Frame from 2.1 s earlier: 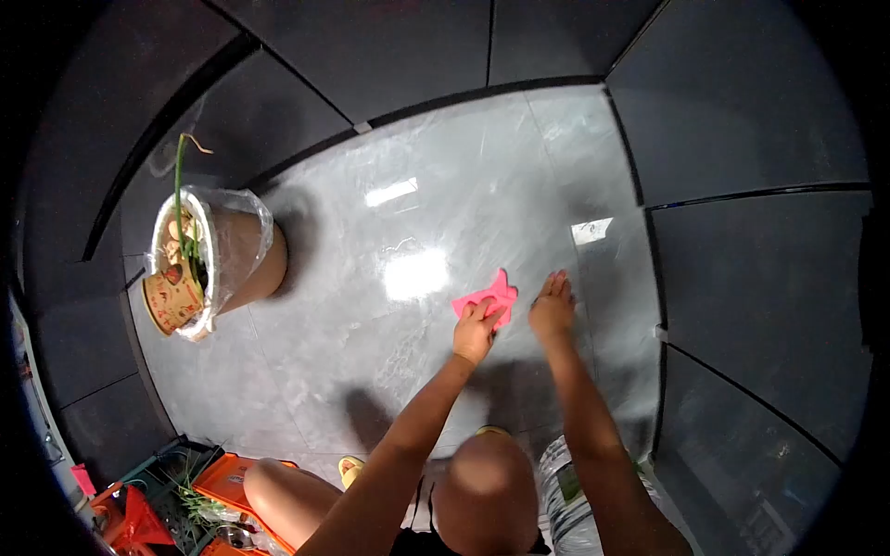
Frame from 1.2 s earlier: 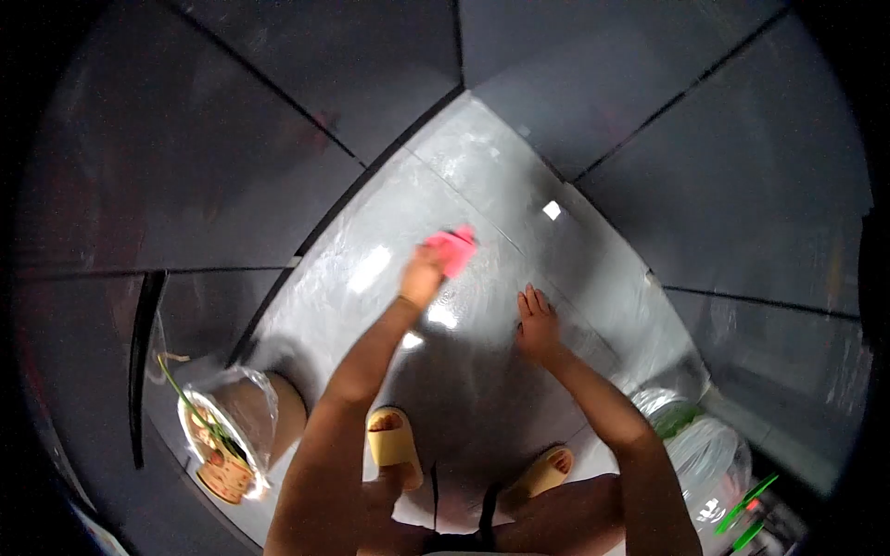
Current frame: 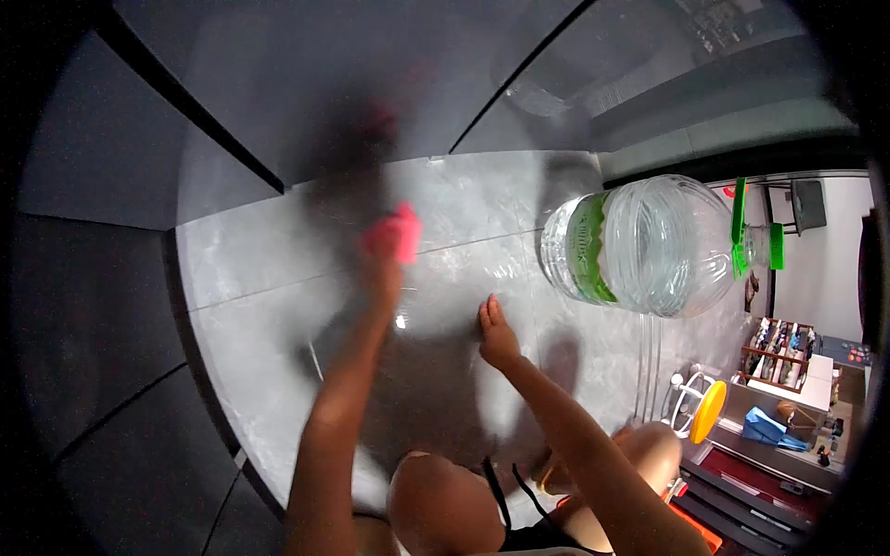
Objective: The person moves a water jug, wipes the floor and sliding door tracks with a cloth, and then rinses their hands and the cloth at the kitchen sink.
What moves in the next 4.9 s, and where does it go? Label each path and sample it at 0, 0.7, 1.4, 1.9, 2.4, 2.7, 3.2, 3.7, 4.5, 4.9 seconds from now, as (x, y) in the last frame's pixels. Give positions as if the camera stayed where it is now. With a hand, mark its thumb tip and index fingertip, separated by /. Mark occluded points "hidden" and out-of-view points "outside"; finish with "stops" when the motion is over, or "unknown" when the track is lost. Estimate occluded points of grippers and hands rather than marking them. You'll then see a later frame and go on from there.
pink cloth: (396, 234) (396, 287) (467, 353) (467, 353) (467, 353) (467, 353) (467, 353) (467, 353) (467, 350) (453, 338)
clear water jug with green cap: (647, 246) (647, 246) (647, 246) (655, 248) (624, 267) (499, 265) (340, 342) (256, 271) (221, 312) (217, 358)
left hand: (394, 246)/(396, 227) (399, 311)/(402, 290) (531, 312)/(515, 292) (616, 206)/(601, 188) (576, 230)/(541, 197) (348, 248)/(346, 207) (414, 433)/(414, 428) (373, 296)/(373, 250) (327, 295)/(290, 247) (327, 408)/(316, 365)
right hand: (488, 336)/(483, 305) (527, 358)/(522, 340) (647, 315)/(645, 306) (680, 284)/(650, 268) (637, 294)/(609, 275) (518, 305)/(517, 271) (386, 345)/(369, 324) (449, 323)/(436, 317) (471, 375)/(458, 365) (467, 354)/(453, 340)

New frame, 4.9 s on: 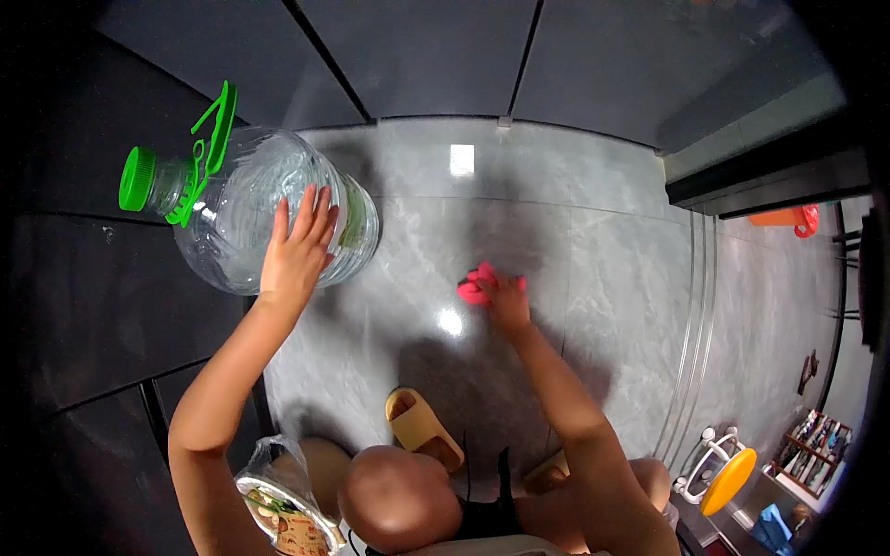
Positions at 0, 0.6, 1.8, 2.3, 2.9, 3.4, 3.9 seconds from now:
pink cloth: (481, 285) (473, 265) (452, 322) (560, 304) (595, 306) (557, 362) (592, 387)
left hand: (329, 257)/(334, 208) (477, 274)/(470, 255) (395, 294)/(406, 285) (444, 312)/(453, 306) (468, 303)/(477, 301) (508, 305)/(518, 305) (540, 325)/(547, 326)
right hand: (489, 302)/(479, 283) (509, 285)/(517, 264) (452, 339)/(452, 320) (561, 320)/(563, 301) (594, 321)/(589, 305) (567, 371)/(559, 361) (602, 390)/(595, 378)

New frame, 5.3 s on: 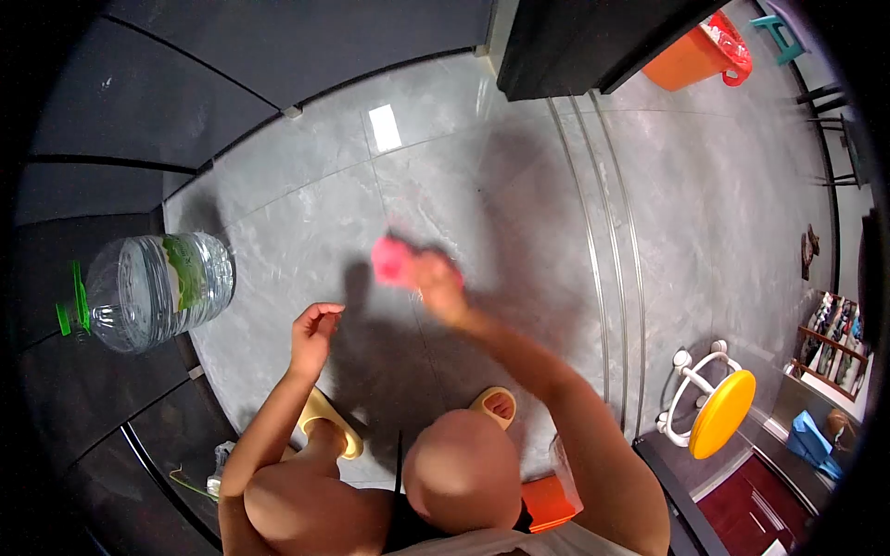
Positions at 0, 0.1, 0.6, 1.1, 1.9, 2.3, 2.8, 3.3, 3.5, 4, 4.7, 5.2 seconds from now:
pink cloth: (403, 264) (412, 320) (425, 200) (318, 116) (387, 79) (453, 73) (467, 68) (483, 66) (486, 82) (494, 104) (484, 69) (466, 58)
left hand: (331, 314)/(341, 311) (336, 308)/(347, 302) (423, 211)/(418, 191) (318, 113)/(305, 105) (378, 99)/(383, 74) (439, 91)/(449, 70) (458, 75)/(463, 63) (478, 76)/(484, 63) (479, 89)/(488, 81) (478, 112)/(494, 99) (481, 71)/(482, 59) (457, 67)/(458, 61)
right hand: (416, 280)/(409, 265) (414, 342)/(400, 331) (434, 195)/(429, 178) (451, 206)/(447, 204) (468, 220)/(463, 212) (469, 241)/(466, 234) (474, 235)/(471, 227) (462, 232)/(458, 223) (463, 229)/(459, 221) (465, 246)/(460, 238) (446, 254)/(442, 244) (445, 252)/(441, 241)

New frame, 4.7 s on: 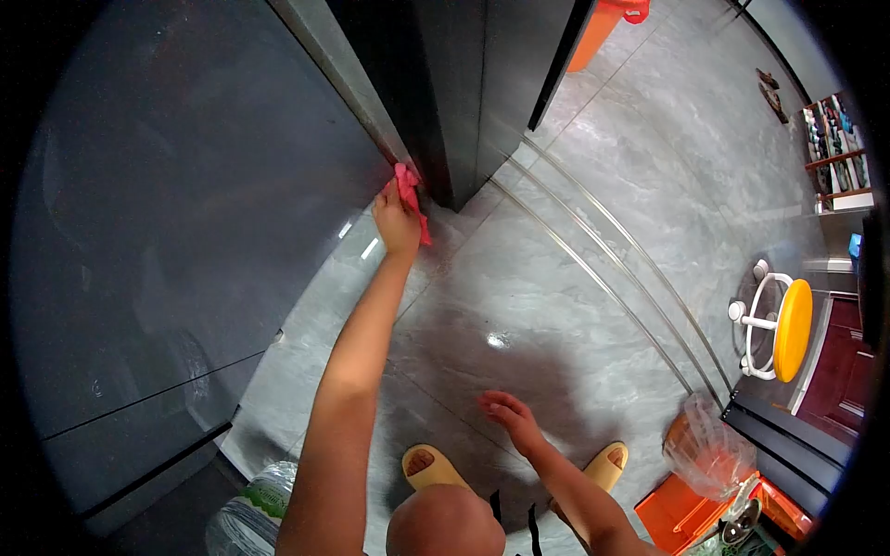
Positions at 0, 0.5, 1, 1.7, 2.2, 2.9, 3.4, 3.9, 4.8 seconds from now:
pink cloth: (410, 196) (388, 203) (316, 332) (328, 308) (366, 242) (473, 260) (458, 230) (473, 228) (513, 182)
left hand: (409, 201)/(402, 187) (386, 220)/(383, 213) (317, 340)/(300, 324) (351, 316)/(330, 302) (371, 265)/(366, 234) (466, 268)/(464, 243) (470, 243)/(462, 217) (468, 228)/(461, 210) (501, 196)/(504, 177)
right hand: (493, 406)/(485, 395) (493, 406)/(483, 395) (499, 404)/(490, 396) (515, 387)/(506, 378) (518, 392)/(510, 381) (524, 372)/(515, 359) (533, 401)/(525, 390) (525, 407)/(517, 395) (528, 406)/(521, 394)

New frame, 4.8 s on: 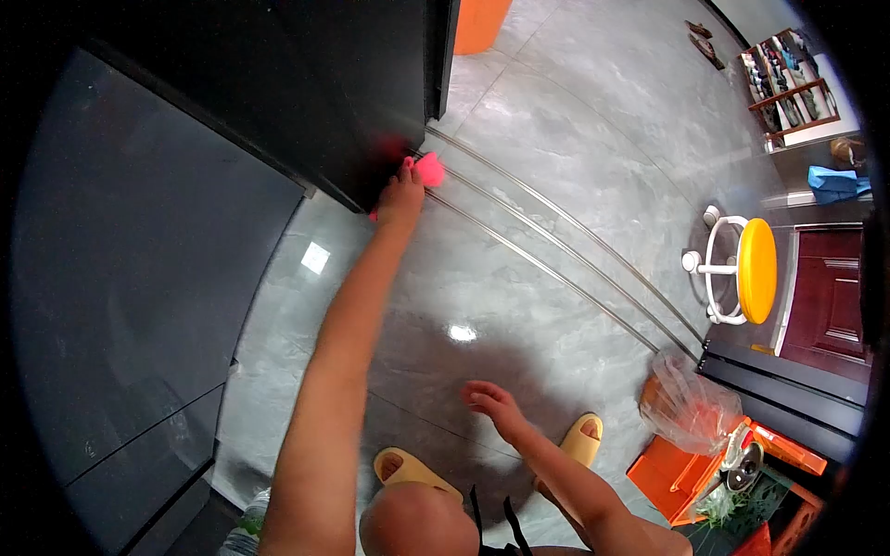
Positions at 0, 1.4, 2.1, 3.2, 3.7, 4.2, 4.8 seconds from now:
pink cloth: (421, 175) (457, 242) (407, 283) (431, 379) (427, 387) (417, 368) (468, 349)
left hand: (412, 191)/(413, 172) (446, 260)/(460, 242) (412, 320)/(414, 289) (432, 389)/(426, 371) (364, 380)/(364, 367) (380, 374)/(380, 362) (385, 370)/(386, 360)
right hand: (475, 395)/(467, 384) (463, 416)/(454, 402) (454, 421)/(447, 410) (443, 405)/(448, 376) (453, 398)/(443, 386) (428, 400)/(429, 391) (491, 384)/(483, 374)

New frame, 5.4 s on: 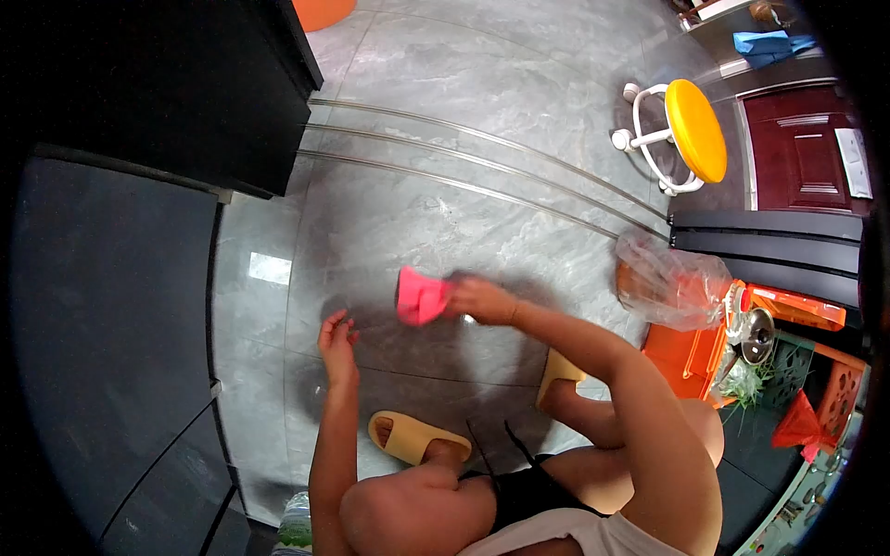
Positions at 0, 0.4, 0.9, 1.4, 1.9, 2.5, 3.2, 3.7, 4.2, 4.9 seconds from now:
pink cloth: (424, 297) (402, 266) (307, 129) (311, 117) (366, 116) (307, 132) (334, 137) (356, 141) (306, 143) (474, 171)
left hand: (346, 324)/(343, 313) (375, 287)/(373, 272) (316, 138)/(314, 131) (316, 132)/(312, 131) (363, 137)/(362, 125) (315, 143)/(311, 136) (342, 148)/(343, 138) (361, 168)/(362, 146) (313, 152)/(309, 146) (460, 174)/(475, 171)
right hand: (464, 311)/(449, 307) (414, 280)/(406, 265) (439, 262)/(431, 256) (497, 267)/(488, 265) (483, 227)/(473, 223) (489, 237)/(479, 233) (471, 249)/(459, 247) (462, 263)/(451, 261) (488, 258)/(477, 255) (518, 245)/(504, 239)

